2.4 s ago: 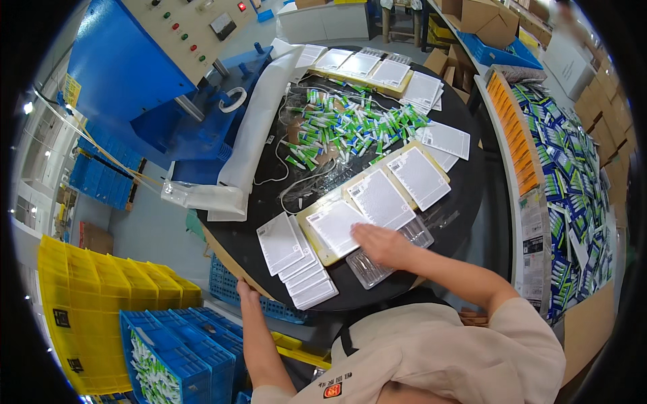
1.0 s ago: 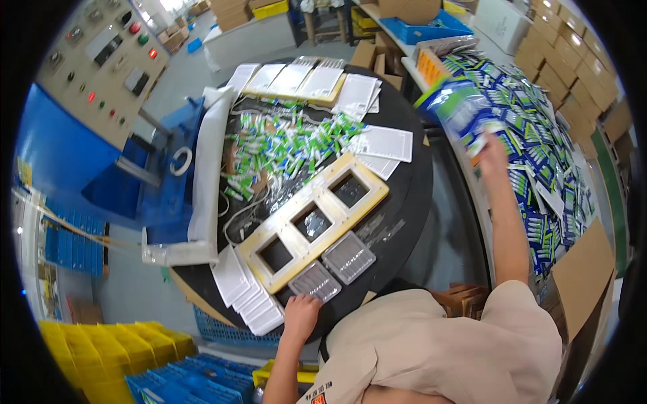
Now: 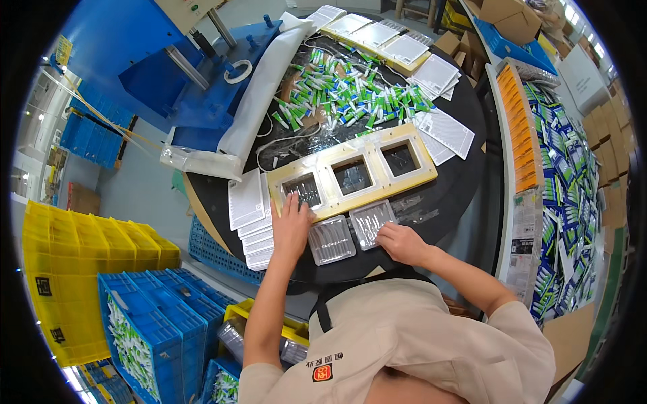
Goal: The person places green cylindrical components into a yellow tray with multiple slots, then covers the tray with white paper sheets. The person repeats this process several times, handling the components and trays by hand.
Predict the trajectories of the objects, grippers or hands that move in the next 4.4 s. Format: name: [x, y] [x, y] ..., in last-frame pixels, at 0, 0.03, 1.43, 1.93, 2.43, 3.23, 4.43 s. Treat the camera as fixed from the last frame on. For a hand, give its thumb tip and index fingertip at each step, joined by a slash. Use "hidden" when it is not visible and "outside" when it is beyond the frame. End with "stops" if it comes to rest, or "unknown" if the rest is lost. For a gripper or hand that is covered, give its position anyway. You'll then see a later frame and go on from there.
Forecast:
clear plastic blister: [373, 224] [373, 223] [399, 152] stops
clear plastic blister: [331, 240] [332, 240] [352, 176] stops
left hand: [308, 213]/[304, 206] [319, 223]/[315, 217] [376, 236]/[374, 222] [385, 258]/[386, 246] [409, 207]/[407, 181] [407, 199]/[397, 179] [296, 123]/[288, 127]
right hand: [382, 244]/[381, 243] [382, 243]/[381, 242] [405, 180]/[405, 177] [405, 180]/[401, 174] [402, 172]/[401, 171] [440, 147]/[439, 144] [304, 129]/[310, 125]

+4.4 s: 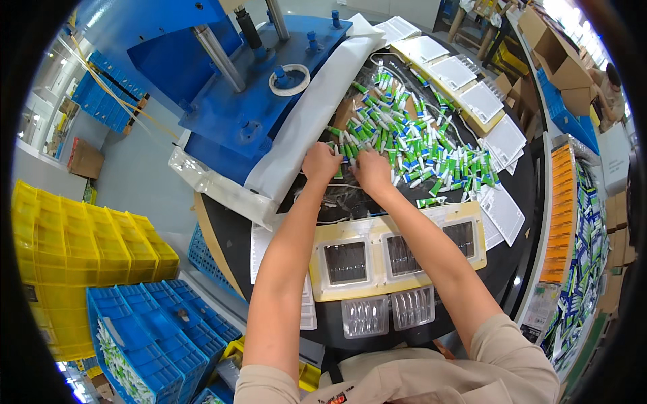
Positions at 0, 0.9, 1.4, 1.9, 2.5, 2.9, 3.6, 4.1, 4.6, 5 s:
green glue tube: [335, 154] [330, 259] [330, 255] [330, 258] stops
green glue tube: [352, 155] [340, 259] stops
green glue tube: hidden hidden hidden [365, 214] [345, 261] stops
green glue tube: hidden hidden hidden hidden hidden [369, 142] [357, 255] [357, 262] stops
green glue tube: hidden hidden hidden [337, 153] [339, 154] [343, 158] [330, 271] [347, 264] [351, 253] [353, 261]
left hand: [344, 157]/[333, 158] [332, 285]/[336, 270] [337, 285]/[339, 266] [333, 265]/[332, 249] [324, 160]/[332, 145] [336, 165]/[338, 159] [335, 270]/[334, 263] [352, 269]/[349, 265] [358, 284]/[355, 258] [340, 251]/[338, 237]
right hand: [352, 166]/[360, 164] [350, 276]/[353, 269] [352, 192]/[356, 192] [363, 218]/[361, 203] [351, 233]/[362, 210] [364, 154]/[369, 147] [361, 268]/[361, 253] [373, 284]/[367, 270] [366, 272]/[365, 260] [382, 190]/[384, 188]

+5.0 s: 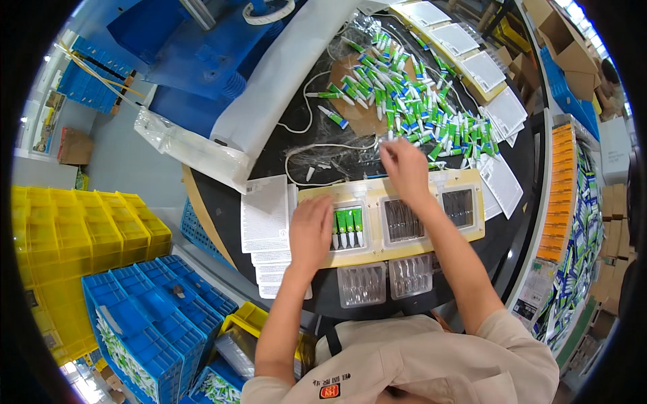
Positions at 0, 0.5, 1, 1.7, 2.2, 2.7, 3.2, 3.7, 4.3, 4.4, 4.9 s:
green glue tube: [334, 117] [343, 116] [393, 211] stops
green glue tube: hidden hidden hidden [391, 165] [403, 212] stops
green glue tube: hidden hidden hidden [428, 169] [412, 214] [406, 212] stops
green glue tube: hidden hidden hidden [420, 145] [420, 145] [425, 150] [417, 213] [418, 206] [416, 207] [420, 212] [420, 212]
green glue tube: hidden hidden hidden hidden hidden hidden [430, 166] [430, 166] [430, 166] [430, 166] [420, 147]
left hand: [336, 217]/[334, 202] [362, 233]/[358, 220] [356, 194]/[354, 186] [381, 172]/[378, 163] [392, 233]/[401, 221] [394, 240]/[402, 229] [395, 247]/[401, 224] [395, 248]/[399, 224] [395, 247]/[399, 224] [395, 246]/[399, 223] [397, 252]/[402, 223]
right hand: [379, 152]/[381, 151] [346, 128]/[351, 120] [387, 229]/[391, 218] [426, 177]/[428, 167] [410, 219]/[413, 212] [431, 161]/[431, 154] [417, 228]/[419, 219] [410, 228]/[415, 215] [410, 225]/[412, 212] [417, 213]/[419, 200] [422, 158]/[425, 150]

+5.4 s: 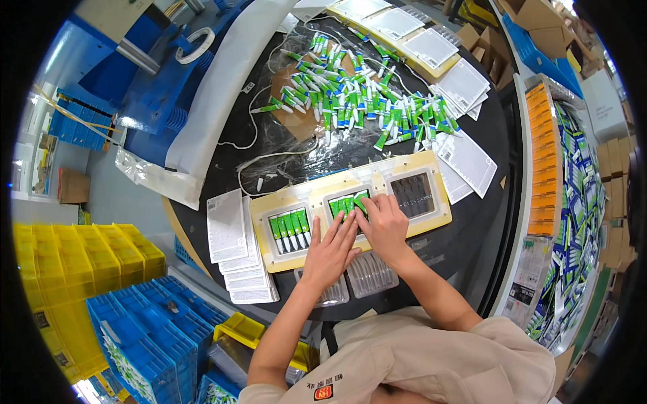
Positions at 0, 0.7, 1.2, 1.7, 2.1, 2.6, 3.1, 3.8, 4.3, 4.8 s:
green glue tube: hidden [395, 141] [416, 178] [392, 194] [398, 190] [392, 190] stops
green glue tube: hidden hidden [380, 134] [388, 197] [389, 190] stops
green glue tube: hidden hidden hidden hidden [393, 133] [418, 190] [406, 189] stops
green glue tube: hidden hidden hidden hidden hidden hidden hidden [429, 141] [403, 190] [405, 189]
left hand: [359, 250]/[355, 219] [360, 210]/[357, 187] [384, 141]/[382, 133] [392, 222]/[403, 204] [406, 215]/[414, 198] [407, 228]/[407, 201] [408, 231]/[406, 195] [412, 231]/[413, 197] [406, 230]/[406, 197] [415, 232]/[416, 199]
right hand: [361, 212]/[365, 201] [399, 143]/[403, 143] [418, 179]/[420, 166] [407, 198]/[409, 189] [391, 130]/[400, 127] [425, 200]/[424, 189] [424, 173]/[423, 164] [435, 150]/[431, 139] [420, 196]/[422, 189] [435, 142]/[440, 143]

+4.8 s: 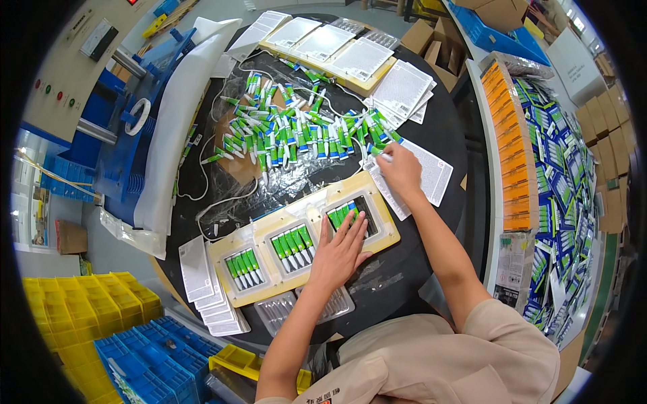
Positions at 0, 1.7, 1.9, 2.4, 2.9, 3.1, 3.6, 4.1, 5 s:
green glue tube: [381, 154] [361, 206] [366, 213] [366, 213] hidden hidden hidden hidden hidden
white backing card: [427, 172] [427, 172] [427, 172] [416, 178] [359, 234] [353, 235] stops
white backing card: [393, 196] [393, 196] [393, 196] [393, 196] [393, 196] [393, 196] [401, 181] [302, 249] [300, 251]
white backing card: [196, 269] [196, 269] [196, 269] [196, 269] [198, 262] [202, 262] [192, 258] [257, 273] [248, 263]
left hand: [369, 254]/[363, 221] [360, 257]/[352, 224] [360, 251]/[353, 221] [288, 285]/[274, 268] [225, 293]/[201, 271] [220, 290]/[205, 272] [197, 283]/[195, 273] [272, 305]/[266, 291] [271, 282]/[261, 262]
right hand: [379, 157]/[386, 156] [367, 226]/[361, 210] [397, 211]/[388, 191] [437, 198]/[426, 186] [373, 257]/[365, 241] [381, 243]/[365, 221] [422, 189]/[410, 173] [320, 274]/[307, 258] unknown

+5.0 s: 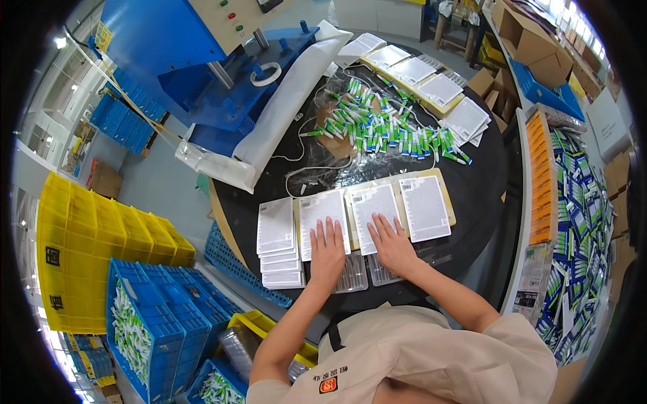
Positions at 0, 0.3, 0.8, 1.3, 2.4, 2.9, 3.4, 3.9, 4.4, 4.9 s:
sealed blister pack of tubes: [441, 90] [441, 90] [441, 90] [441, 90] [441, 90] [441, 90] [372, 222] [371, 222] [419, 213] [458, 196]
sealed blister pack of tubes: [413, 71] [413, 71] [413, 71] [413, 71] [413, 71] [413, 71] [413, 71] [374, 220] [418, 213] [450, 193]
sealed blister pack of tubes: [388, 57] [388, 57] [388, 57] [388, 57] [388, 57] [388, 57] [388, 57] [388, 57] [420, 212] [448, 193]
left hand: [336, 246]/[335, 225] [343, 253]/[340, 230] [356, 259]/[338, 219] [351, 261]/[350, 227] [334, 262]/[335, 248] [288, 315]/[305, 310] [268, 284]/[280, 274] [226, 242]/[237, 237] [328, 303]/[325, 291] [314, 288]/[314, 287]

